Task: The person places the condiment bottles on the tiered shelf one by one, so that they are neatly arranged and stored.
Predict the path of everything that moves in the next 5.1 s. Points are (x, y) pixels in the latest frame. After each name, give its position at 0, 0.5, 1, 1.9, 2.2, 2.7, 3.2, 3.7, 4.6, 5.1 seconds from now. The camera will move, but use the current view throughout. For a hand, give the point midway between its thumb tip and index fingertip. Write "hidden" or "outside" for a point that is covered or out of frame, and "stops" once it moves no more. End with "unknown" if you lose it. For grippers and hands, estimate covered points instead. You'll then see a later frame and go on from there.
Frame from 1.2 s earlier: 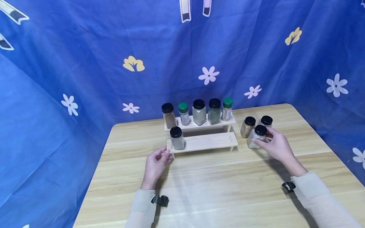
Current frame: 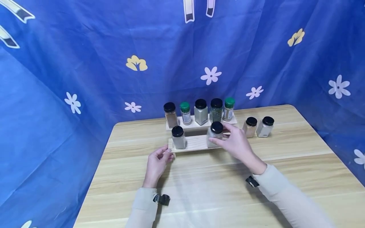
large black-lidded jar of pale seasoning: (214, 134) (197, 136) stops
black-lidded jar of white seasoning: (265, 127) (265, 127) (265, 127) (265, 127) (265, 127) (265, 127) (266, 128) (272, 125) (239, 124) (217, 134)
right hand: (202, 133) (184, 135) (184, 133) (247, 112) (258, 113) (257, 123) (256, 127) (262, 125) (229, 124) (206, 134)

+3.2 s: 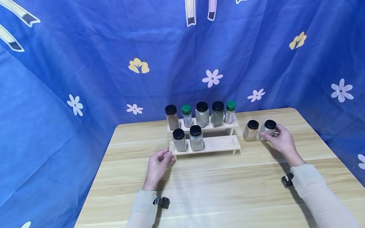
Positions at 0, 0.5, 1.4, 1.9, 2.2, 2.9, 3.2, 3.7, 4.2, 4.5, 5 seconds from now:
black-lidded jar of white seasoning: (267, 130) (274, 128) (241, 127) (218, 136) (214, 138) stops
right hand: (258, 130) (263, 127) (231, 127) (207, 136) (203, 138) (205, 136) (220, 126) (243, 118) (242, 128) (243, 129) (239, 129)

